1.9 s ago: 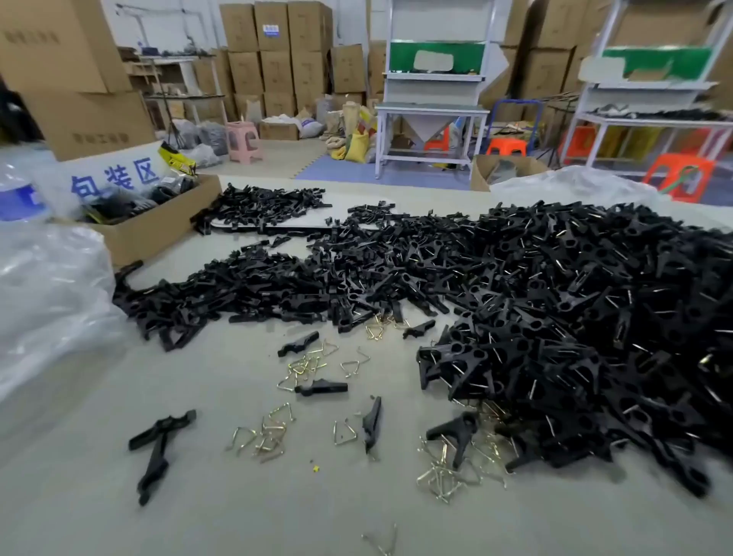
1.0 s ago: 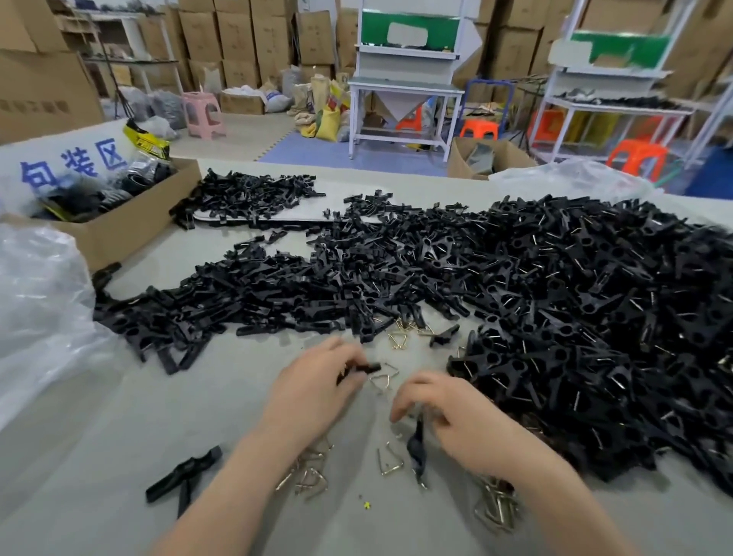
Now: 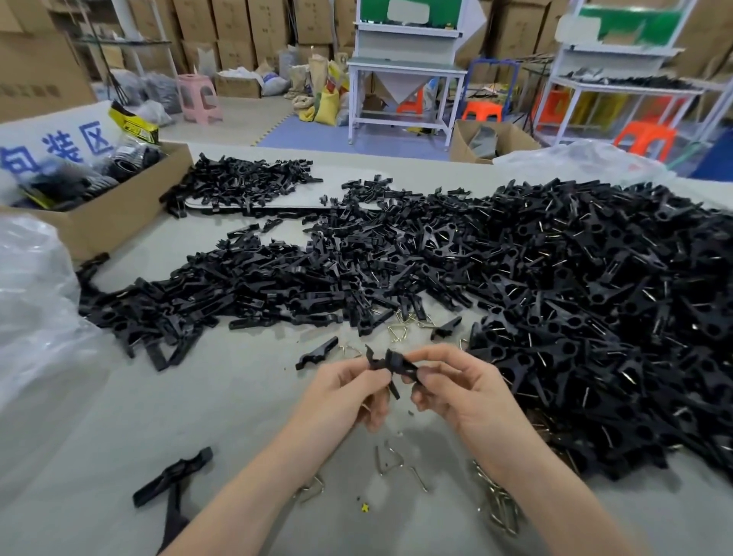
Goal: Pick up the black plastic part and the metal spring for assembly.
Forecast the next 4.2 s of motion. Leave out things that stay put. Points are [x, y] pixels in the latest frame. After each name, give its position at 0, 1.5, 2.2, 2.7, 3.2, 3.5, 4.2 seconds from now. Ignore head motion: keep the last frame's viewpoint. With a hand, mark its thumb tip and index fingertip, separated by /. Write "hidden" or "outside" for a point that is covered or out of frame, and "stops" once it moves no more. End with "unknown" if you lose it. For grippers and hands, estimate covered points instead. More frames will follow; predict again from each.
black plastic clip half: [380, 370] [389, 363] [324, 312] [333, 320] [342, 325] [347, 329] [346, 331]
black plastic clip half: [402, 366] [394, 375] [332, 322] [342, 332] [349, 337] [353, 341] [353, 343]
brass wire spring: hidden hidden [367, 396] [367, 396] [367, 396] [418, 421] [430, 428]
left hand: [386, 371]/[396, 390] [409, 378]/[400, 354] [334, 327]/[322, 312] [343, 334]/[331, 319] [351, 338]/[340, 322] [357, 342]/[346, 327] [357, 346]/[346, 330]
right hand: [415, 377]/[400, 363] [420, 363]/[409, 377] [378, 424]/[381, 413] [374, 401]/[376, 395] [413, 403]/[423, 399] [405, 429]/[418, 417] [392, 381]/[383, 378]

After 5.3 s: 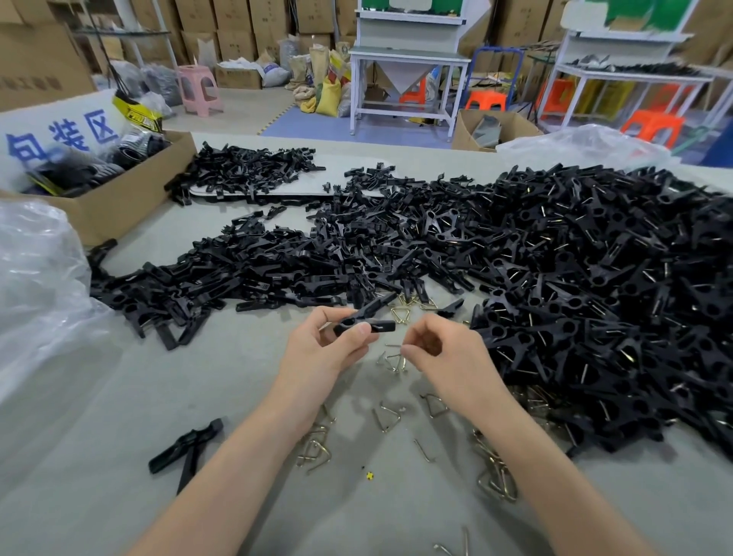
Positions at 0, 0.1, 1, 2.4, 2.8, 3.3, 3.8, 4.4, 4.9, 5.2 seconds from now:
black plastic clip half: [364, 313] [363, 312] [286, 276] [291, 282] [293, 281] [344, 295] [390, 321] [397, 332] stops
black plastic clip half: [366, 327] [365, 327] [296, 285] [304, 288] [304, 289] [350, 306] [397, 336] [402, 348] stops
brass wire spring: hidden hidden hidden [323, 412] [323, 415] [396, 327] [419, 327] [414, 335] stops
left hand: [364, 325]/[358, 315] [365, 326]/[358, 315] [292, 286]/[287, 281] [302, 286]/[295, 282] [301, 287]/[293, 281] [348, 316]/[340, 294] [395, 353]/[392, 321] [401, 365]/[396, 335] [401, 363]/[394, 332] [408, 362]/[402, 332]
right hand: [401, 346]/[404, 348] [394, 355]/[395, 345] [378, 347]/[371, 339] [350, 338]/[352, 326] [321, 419]/[313, 394] [395, 336]/[383, 346] [423, 321]/[419, 348] [418, 326]/[413, 353] stops

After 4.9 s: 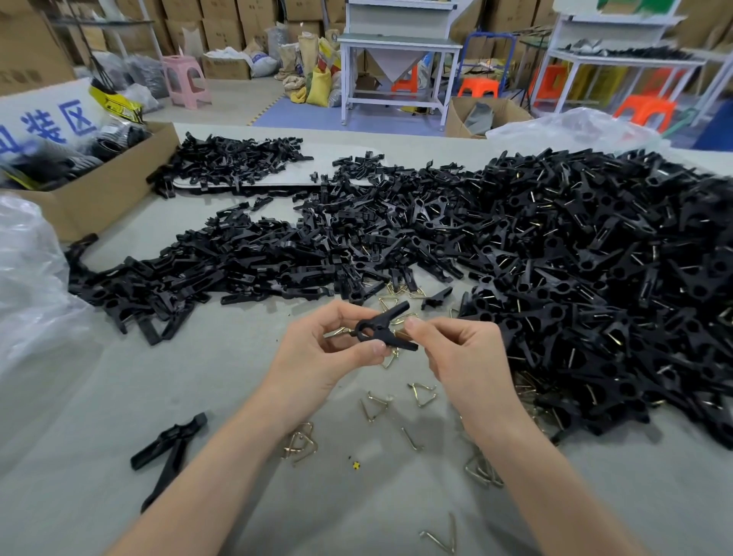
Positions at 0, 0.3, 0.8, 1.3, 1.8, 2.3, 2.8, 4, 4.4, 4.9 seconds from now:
black plastic clip half: [381, 320] [383, 321] [372, 315] [377, 318] [381, 323] [388, 325] [385, 325] [389, 333] [388, 329] [399, 325]
black plastic clip half: [387, 336] [389, 337] [380, 330] [385, 331] [393, 338] [397, 337] [394, 338] [396, 344] [395, 342] [404, 342]
brass wire spring: [401, 322] [403, 323] [431, 303] [424, 303] [428, 301] [433, 301] [435, 297] [408, 328] [405, 328] [412, 326]
left hand: [386, 351]/[379, 321] [392, 351]/[387, 320] [385, 340]/[374, 312] [382, 342]/[376, 317] [370, 325]/[378, 326] [381, 334]/[382, 333] [387, 352]/[384, 338] [388, 357]/[391, 339] [385, 354]/[391, 332] [392, 349]/[401, 327]
right hand: [405, 313]/[396, 337] [406, 318]/[396, 338] [429, 305]/[419, 329] [424, 303]/[410, 325] [427, 302]/[414, 324] [432, 302]/[417, 323] [434, 298]/[423, 321] [410, 323]/[400, 339] [407, 322]/[393, 340] [413, 314]/[363, 326]

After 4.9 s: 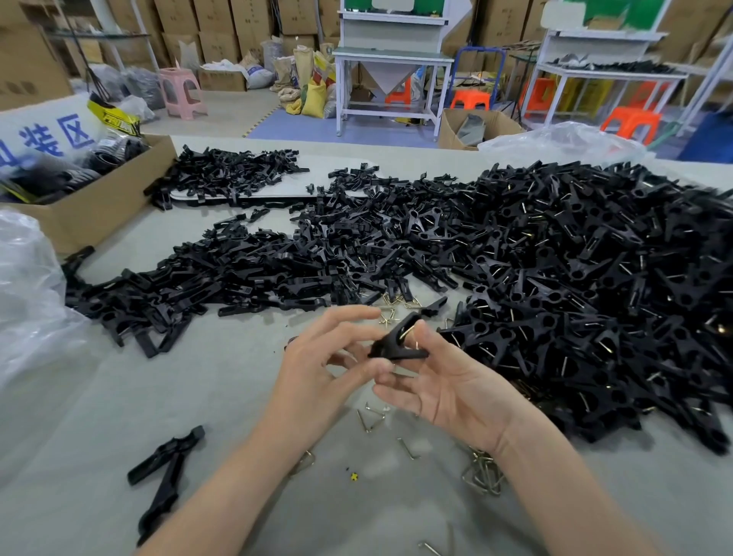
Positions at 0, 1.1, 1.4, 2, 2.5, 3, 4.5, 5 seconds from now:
black plastic clip half: [395, 336] [385, 342] [383, 341] [382, 346] [383, 340] [386, 330] [389, 336] [375, 327]
black plastic clip half: [400, 352] [385, 356] [383, 356] [384, 359] [386, 353] [391, 344] [398, 347] [377, 340]
brass wire spring: [408, 336] hidden hidden hidden [396, 343] hidden hidden [390, 332]
left hand: [389, 359]/[397, 337] [393, 366]/[395, 321] [394, 365]/[392, 330] [393, 366]/[398, 331] [393, 354]/[398, 323] [380, 346]/[382, 326] [390, 359]/[396, 322] [378, 350]/[380, 334]
right hand: [408, 325]/[360, 337] [388, 333]/[357, 350] [383, 332]/[349, 353] [392, 331]/[355, 355] [400, 325]/[355, 339] [415, 312]/[352, 335] [410, 317]/[359, 340] [395, 335]/[391, 325]

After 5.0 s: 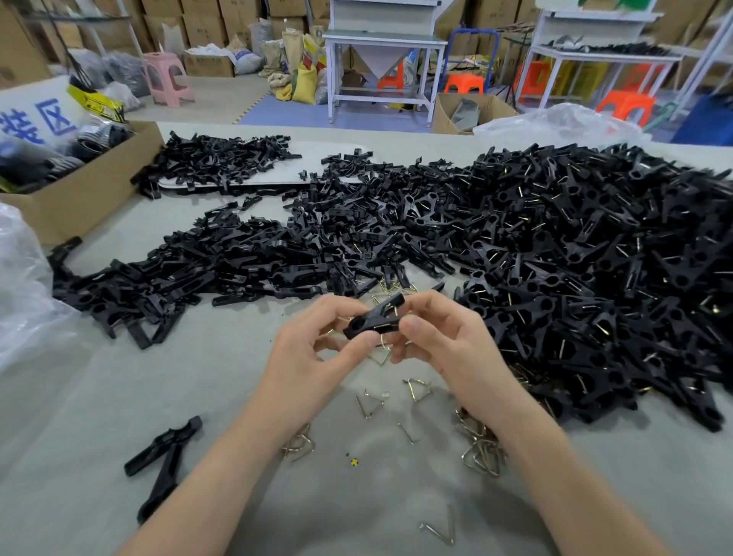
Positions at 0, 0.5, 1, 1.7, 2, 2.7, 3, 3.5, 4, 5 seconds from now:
black plastic clip half: [373, 313] [389, 312] [384, 298] [366, 309] [367, 311] [370, 312] [371, 313] [368, 320] [388, 331] [389, 318]
black plastic clip half: [376, 326] [390, 320] [381, 310] [373, 323] [374, 324] [379, 324] [383, 323] [373, 335] [391, 348] [396, 332]
brass wire spring: [388, 318] [400, 315] [399, 306] hidden hidden hidden hidden [378, 321] [398, 338] hidden
left hand: [376, 336]/[378, 320] [377, 341]/[368, 281] [388, 354]/[382, 290] [377, 330]/[375, 300] [380, 330]/[373, 305] [379, 338]/[374, 310] [384, 341]/[383, 317] [384, 350]/[385, 316] [397, 354]/[392, 320] [390, 346]/[379, 321]
right hand: [394, 320]/[389, 311] [413, 310]/[417, 315] [402, 319]/[395, 294] [380, 341]/[392, 287] [376, 335]/[383, 307] [390, 325]/[391, 314] [395, 322]/[390, 307] [387, 329]/[384, 322] [388, 341]/[378, 329] [403, 316]/[394, 308]

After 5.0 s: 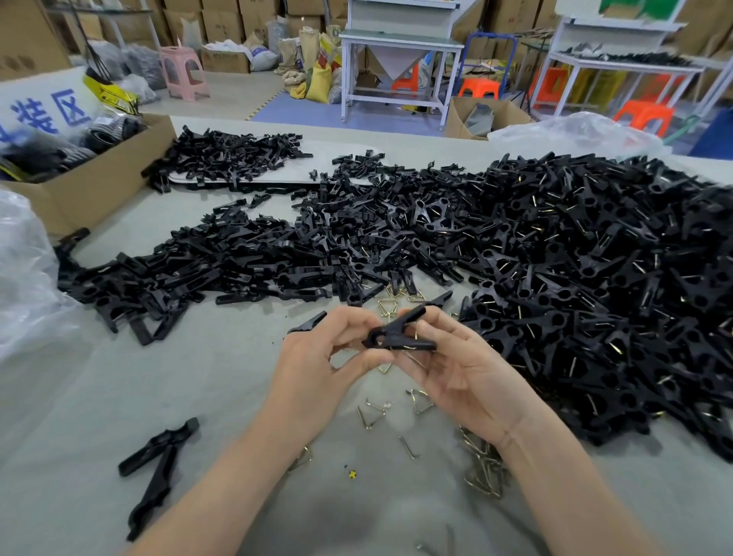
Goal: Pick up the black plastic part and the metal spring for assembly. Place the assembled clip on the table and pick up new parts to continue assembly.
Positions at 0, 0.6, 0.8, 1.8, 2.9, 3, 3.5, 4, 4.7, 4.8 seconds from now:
black plastic clip half: [395, 328] [376, 326] [375, 326] [336, 297] [83, 341] stops
black plastic clip half: [402, 342] [376, 339] [376, 340] [337, 313] [71, 349] stops
black plastic clip half: hidden hidden hidden hidden [281, 315] [360, 321] [358, 338] [369, 308] [383, 324] [385, 326]
black plastic clip half: hidden hidden hidden hidden hidden [367, 323] [413, 331] [398, 315] [408, 308] [413, 307]
left hand: [395, 356]/[385, 330] [376, 337]/[370, 312] [372, 339]/[374, 312] [345, 295]/[352, 289] [304, 300]/[299, 328] [362, 286]/[363, 311] [356, 304]/[372, 317] [369, 329]/[376, 289] [373, 318]/[398, 307] [370, 320]/[402, 309]
right hand: [410, 326]/[401, 318] [382, 364]/[385, 317] [376, 369]/[387, 327] [370, 364]/[385, 295] [358, 369]/[351, 335] [360, 362]/[367, 301] [415, 323]/[415, 304] [402, 331]/[403, 319] [414, 334]/[415, 317] [416, 334]/[416, 318]

